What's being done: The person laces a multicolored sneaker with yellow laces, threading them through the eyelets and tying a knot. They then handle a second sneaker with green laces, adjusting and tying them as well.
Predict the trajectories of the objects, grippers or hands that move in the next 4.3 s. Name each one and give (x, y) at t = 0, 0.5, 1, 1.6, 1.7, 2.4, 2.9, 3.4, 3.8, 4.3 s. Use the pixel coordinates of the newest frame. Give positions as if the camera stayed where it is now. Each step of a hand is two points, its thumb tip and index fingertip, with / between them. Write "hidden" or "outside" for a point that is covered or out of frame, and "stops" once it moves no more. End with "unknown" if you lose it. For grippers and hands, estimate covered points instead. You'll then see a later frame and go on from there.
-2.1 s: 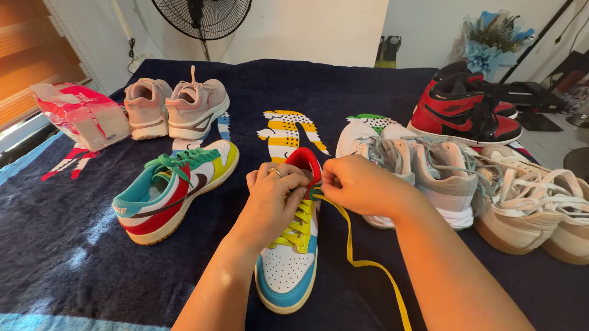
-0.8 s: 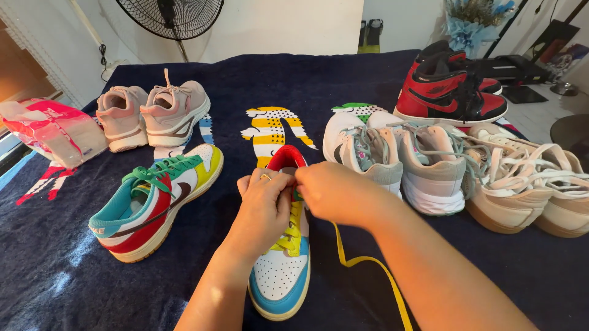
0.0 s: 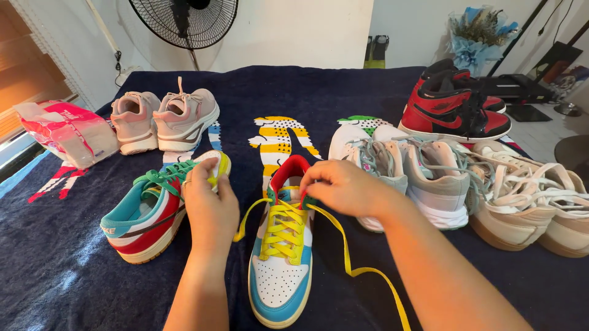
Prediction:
multicolored sneaker with blue toe and red collar: (283, 241) (284, 240) (296, 238) (297, 233) (298, 234) (305, 233) stops
yellow shoelace: (286, 226) (285, 225) (297, 226) (297, 224) (299, 220) (305, 221) (309, 211) (307, 220) (317, 208) (308, 224)
left hand: (224, 172)/(221, 159) (269, 194)/(278, 195) (271, 197)/(279, 201) (273, 198)/(277, 199) (270, 198)/(276, 200) (276, 200)/(279, 199) (278, 201)/(283, 199) (278, 212)/(281, 199) (305, 205)/(298, 198) (288, 190)/(289, 195)
right hand: (309, 192)/(304, 194) (295, 201)/(297, 199) (297, 202)/(299, 199) (295, 194)/(297, 192) (315, 168)/(323, 164) (304, 184)/(304, 180) (355, 157)/(360, 143) (298, 186)/(300, 183) (383, 161)/(383, 159) (323, 198)/(321, 194)

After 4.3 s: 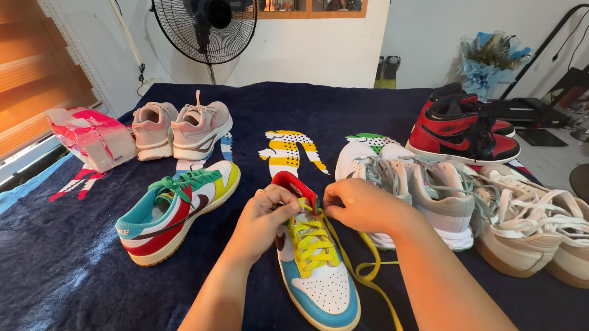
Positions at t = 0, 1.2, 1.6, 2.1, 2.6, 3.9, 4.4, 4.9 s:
multicolored sneaker with blue toe and red collar: (311, 248) (301, 252) (290, 257) (290, 251) (291, 251) (297, 254) (298, 255) (301, 251)
yellow shoelace: (314, 239) (304, 234) (299, 243) (294, 238) (293, 241) (298, 247) (299, 245) (304, 235)
left hand: (296, 205)/(297, 209) (232, 172)/(242, 172) (297, 212)/(298, 202) (244, 187)/(246, 185) (253, 201)/(251, 192) (268, 219)/(280, 220) (276, 221)/(283, 220) (277, 219)/(283, 219)
right hand: (329, 214)/(328, 210) (309, 215)/(311, 214) (313, 214)/(305, 209) (322, 214)/(314, 210) (318, 212)/(308, 210) (291, 230)/(296, 226) (306, 217)/(303, 211) (347, 170)/(353, 171)

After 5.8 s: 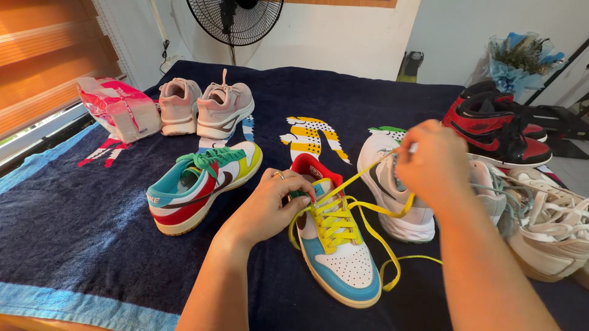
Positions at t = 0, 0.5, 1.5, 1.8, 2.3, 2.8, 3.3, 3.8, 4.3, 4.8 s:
multicolored sneaker with blue toe and red collar: (333, 230) (334, 229) (334, 230) (334, 229) (339, 231) (328, 236) (302, 225) (303, 230) (326, 238) (322, 242)
yellow shoelace: (335, 215) (337, 216) (336, 219) (342, 217) (349, 222) (336, 227) (316, 218) (318, 216) (329, 228) (340, 231)
left hand: (308, 207)/(314, 200) (309, 206)/(314, 200) (311, 214)/(314, 203) (310, 216)/(313, 203) (337, 210)/(333, 204) (330, 202)/(328, 202) (297, 177)/(296, 174) (314, 204)/(318, 196) (248, 158)/(250, 160) (340, 215)/(344, 206)
right hand: (406, 149)/(408, 148) (362, 174)/(358, 158) (339, 181)/(344, 182) (377, 164)/(379, 165) (367, 193)/(379, 193) (337, 196)/(331, 190) (338, 194)/(337, 196) (330, 199)/(325, 191) (360, 204)/(350, 199) (352, 198)/(347, 202)

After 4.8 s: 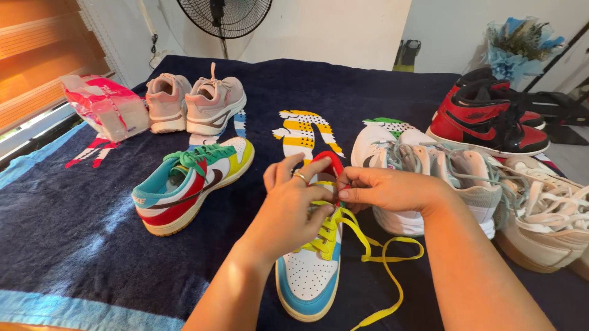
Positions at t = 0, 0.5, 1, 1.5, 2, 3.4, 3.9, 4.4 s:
yellow shoelace: (329, 228) (317, 225) (319, 230) (316, 229) (324, 231) (329, 236) (328, 234) (321, 232)
left hand: (329, 211)/(333, 202) (279, 172)/(282, 169) (276, 170)/(277, 169) (266, 165)/(266, 165) (320, 207)/(327, 199) (328, 217)/(337, 207) (326, 208)/(329, 206) (311, 194)/(313, 193)
right hand: (342, 193)/(338, 197) (339, 196)/(338, 202) (342, 202)/(324, 206) (340, 203)/(331, 204) (352, 217)/(333, 201) (351, 214)/(357, 214) (343, 219)/(334, 196) (345, 217)/(346, 205)

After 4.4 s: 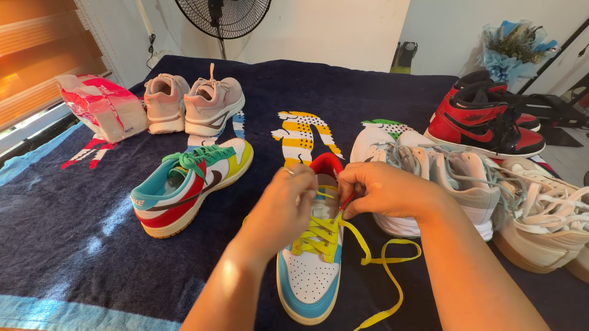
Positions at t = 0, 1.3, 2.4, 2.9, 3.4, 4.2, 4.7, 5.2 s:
multicolored sneaker with blue toe and red collar: (314, 239) (318, 213) (322, 212) (322, 212) (324, 213) (320, 216) (322, 214) (318, 227)
yellow shoelace: (320, 232) (321, 207) (326, 204) (327, 204) (329, 204) (319, 215) (335, 203) (329, 223)
left hand: (311, 194)/(313, 193) (297, 197)/(291, 192) (305, 199)/(307, 192) (303, 203)/(302, 198) (299, 203)/(310, 190) (304, 211)/(308, 197) (312, 205)/(304, 193) (320, 210)/(317, 209)
right hand: (345, 217)/(345, 205) (336, 193)/(333, 179) (346, 181)/(336, 163) (361, 156)/(364, 155) (350, 174)/(344, 159) (320, 190)/(317, 185) (404, 177)/(411, 183) (327, 192)/(321, 188)

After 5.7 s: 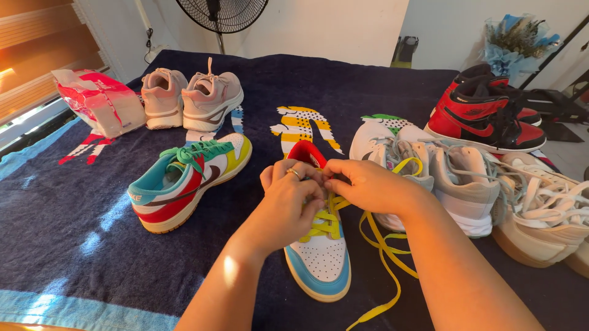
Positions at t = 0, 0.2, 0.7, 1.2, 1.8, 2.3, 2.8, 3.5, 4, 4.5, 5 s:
multicolored sneaker with blue toe and red collar: (316, 222) (317, 219) (310, 222) (309, 217) (308, 222) (305, 218) (306, 218) (304, 222) (305, 217) (314, 201) (314, 204)
yellow shoelace: (327, 219) (325, 214) (326, 216) (315, 211) (320, 216) (312, 214) (313, 212) (307, 222) (300, 217) (319, 198) (312, 205)
left hand: (322, 207)/(320, 207) (302, 203)/(303, 197) (323, 203)/(322, 191) (268, 176)/(268, 175) (313, 196)/(317, 195) (290, 182)/(289, 167) (269, 176)/(272, 172) (296, 189)/(296, 189) (292, 190)/(291, 186) (294, 199)/(295, 191) (299, 199)/(304, 190)
right hand: (328, 185)/(328, 185) (332, 187)/(332, 185) (324, 187)/(324, 185) (329, 186)/(332, 186) (324, 184)/(325, 181) (325, 186)/(327, 186) (330, 187)/(334, 188) (303, 214)/(308, 205) (304, 208)/(307, 203) (339, 176)/(343, 167) (312, 200)/(311, 197)

